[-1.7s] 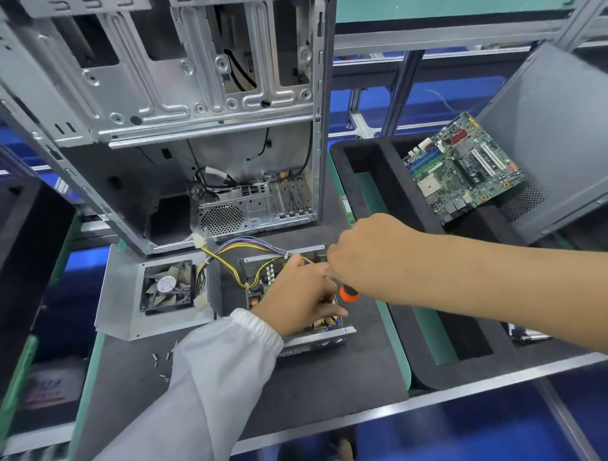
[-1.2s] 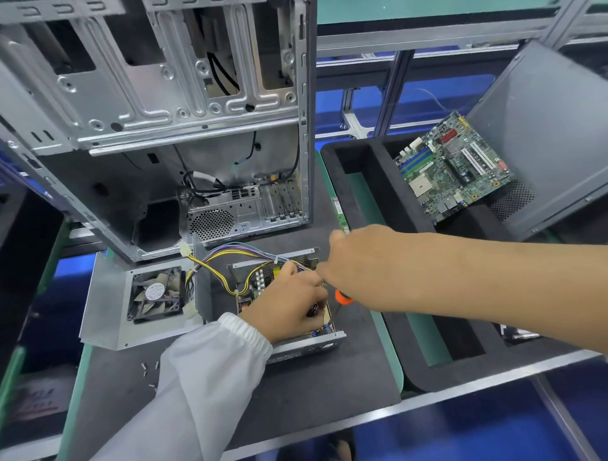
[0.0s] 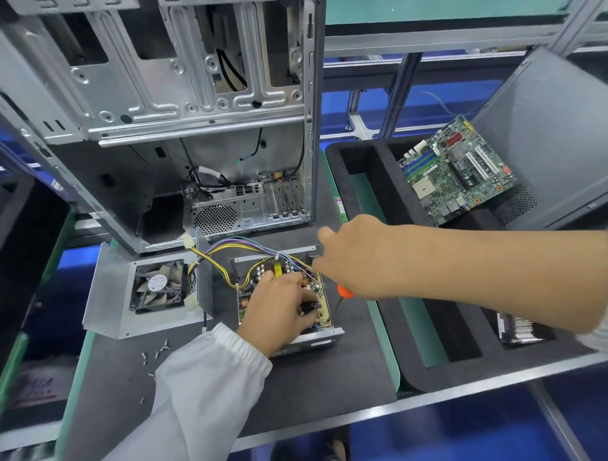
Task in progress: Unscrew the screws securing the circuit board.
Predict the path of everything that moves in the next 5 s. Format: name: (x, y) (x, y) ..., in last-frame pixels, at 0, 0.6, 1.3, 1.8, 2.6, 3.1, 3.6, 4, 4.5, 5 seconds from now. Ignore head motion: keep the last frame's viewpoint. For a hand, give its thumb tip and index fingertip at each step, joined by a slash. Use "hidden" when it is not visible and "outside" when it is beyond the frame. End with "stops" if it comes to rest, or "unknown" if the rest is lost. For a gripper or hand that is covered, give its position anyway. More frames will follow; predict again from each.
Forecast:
orange and black screwdriver: (345, 292) (358, 276) (360, 294) (385, 282) (381, 275) (381, 275) (381, 277) (379, 277) (378, 276) (373, 294)
left hand: (323, 302)/(321, 293) (323, 305)/(321, 295) (320, 305)/(319, 297) (317, 301)/(323, 316) (324, 299)/(327, 300) (328, 305)/(325, 305) (324, 298)/(327, 300) (332, 306)/(328, 302) (328, 303)/(330, 304) (329, 315)/(322, 301)
right hand: (336, 267)/(330, 263) (352, 279)/(369, 260) (364, 286)/(378, 283) (380, 281)/(384, 266) (377, 270)/(380, 254) (376, 271)/(382, 259) (374, 274)/(383, 263) (373, 272)/(383, 262) (373, 274)/(384, 265) (367, 292)/(394, 279)

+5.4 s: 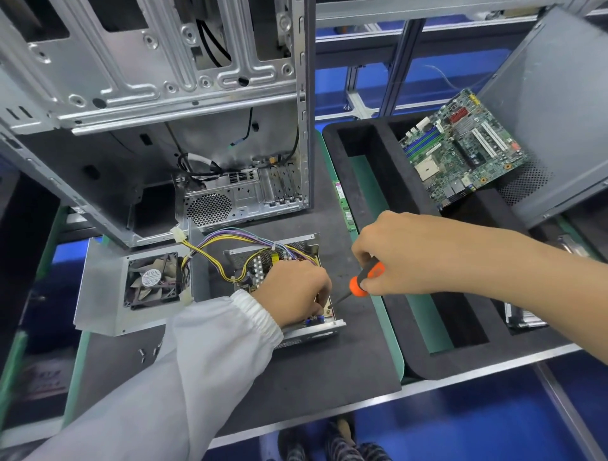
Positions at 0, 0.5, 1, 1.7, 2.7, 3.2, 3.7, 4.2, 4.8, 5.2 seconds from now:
orange and black screwdriver: (359, 284) (357, 286) (342, 287) (338, 273) (344, 285) (369, 262) (383, 264) (383, 263) (357, 290) (322, 301)
left hand: (323, 305)/(322, 300) (323, 306)/(321, 300) (342, 308)/(336, 287) (346, 300)/(353, 285) (354, 301)/(358, 282) (305, 271)/(312, 281) (327, 290)/(331, 293) (341, 272)/(335, 274) (143, 343)/(154, 331) (108, 330)/(156, 327)
right hand: (353, 279)/(377, 266) (352, 280)/(374, 266) (342, 272)/(331, 270) (321, 295)/(321, 257) (332, 263)/(346, 252) (359, 243)/(382, 235) (374, 243)/(392, 235) (380, 243)/(404, 238) (371, 316)/(357, 303) (324, 325)/(310, 321)

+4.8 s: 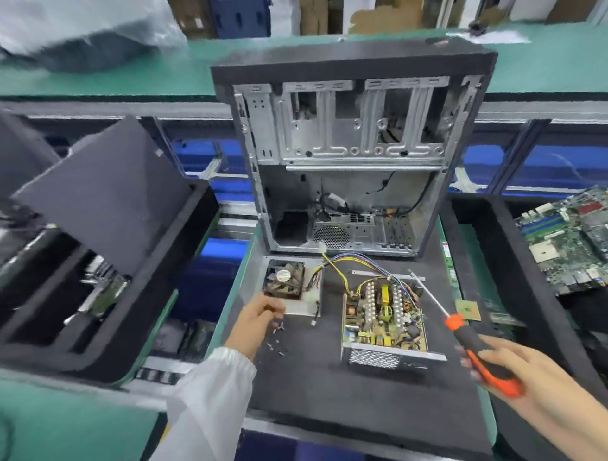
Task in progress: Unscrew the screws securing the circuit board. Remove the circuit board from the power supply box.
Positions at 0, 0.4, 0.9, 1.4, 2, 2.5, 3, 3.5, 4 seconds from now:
orange and black screwdriver: (464, 333) (434, 328) (334, 304) (334, 324) (323, 329) (334, 329) (323, 356) (301, 350) (299, 352)
power supply circuit board with wires: (385, 317) (385, 317) (385, 317) (386, 317) (387, 317) (386, 326) (379, 324) (361, 305) (362, 296)
metal power supply box base: (388, 337) (388, 337) (388, 337) (388, 340) (388, 339) (385, 347) (384, 350) (380, 342) (376, 336)
left hand: (269, 322)/(282, 315) (256, 302)/(284, 312) (349, 290)/(352, 288) (370, 341)/(364, 330) (362, 336)/(333, 322) (351, 325)/(337, 336) (347, 329)/(336, 341) (336, 336)/(333, 359) (332, 335)/(330, 346)
right hand: (476, 358)/(461, 344) (432, 349)/(420, 341) (343, 306)/(345, 312) (422, 305)/(407, 310) (411, 289)/(408, 302) (392, 317)/(394, 310) (384, 300)/(392, 309) (376, 287)/(366, 290) (371, 272)/(360, 277)

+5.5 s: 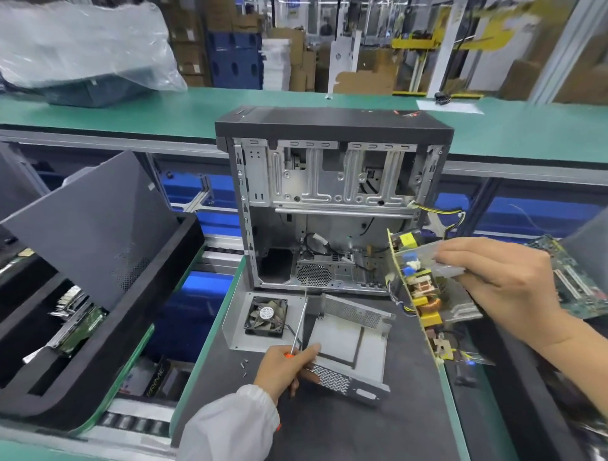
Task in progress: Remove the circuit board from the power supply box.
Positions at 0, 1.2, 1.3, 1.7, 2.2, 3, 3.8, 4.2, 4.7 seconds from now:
orange and black screwdriver: (289, 355) (338, 289) (333, 283) (321, 265) (318, 283) (371, 282) (324, 286) (294, 302) (345, 394)
power supply circuit board with wires: (432, 297) (487, 279) (486, 276) (414, 292) (388, 289) (395, 307) (359, 304) (331, 318) (380, 402)
metal power supply box base: (349, 347) (377, 351) (377, 343) (392, 355) stops
left hand: (320, 346)/(309, 364) (344, 302)/(337, 312) (340, 295)/(337, 301) (351, 214)/(356, 258) (370, 278)/(352, 283) (395, 297)/(391, 276) (353, 287)/(347, 291) (326, 301)/(328, 300) (362, 393)/(377, 374)
right hand: (454, 260)/(436, 256) (487, 213)/(471, 202) (481, 219)/(468, 205) (409, 246)/(394, 241) (394, 246)/(379, 240) (373, 254)/(379, 256) (390, 284)/(412, 282) (369, 269)/(362, 263) (404, 340)/(430, 349)

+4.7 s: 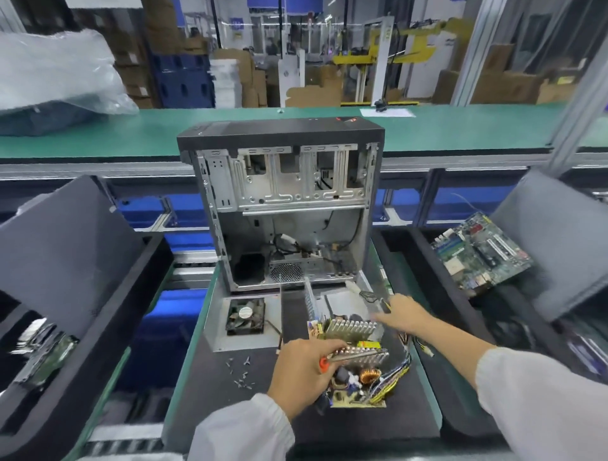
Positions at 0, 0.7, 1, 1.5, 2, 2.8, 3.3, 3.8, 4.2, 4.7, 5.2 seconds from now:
orange and black screwdriver: (324, 363) (316, 386) (332, 401) (351, 388) (358, 365) (363, 338) (340, 322) (320, 329) (244, 346) outside outside
power supply circuit board with wires: (353, 363) (339, 380) (345, 384) (337, 382) (342, 389) (351, 381) (342, 370) stops
left hand: (338, 359)/(348, 340) (335, 381)/(336, 360) (348, 394)/(348, 380) (356, 380)/(345, 380) (358, 366)/(345, 375) (352, 350)/(354, 351) (358, 318)/(345, 336) (306, 305)/(326, 305) (183, 360)/(193, 350) outside outside
right hand: (371, 314)/(393, 317) (378, 293)/(394, 309) (385, 294)/(399, 313) (396, 276)/(400, 287) (376, 302)/(394, 297) (386, 293)/(389, 296) (369, 295)/(375, 296) (321, 331)/(327, 336) (250, 364)/(264, 362) outside outside

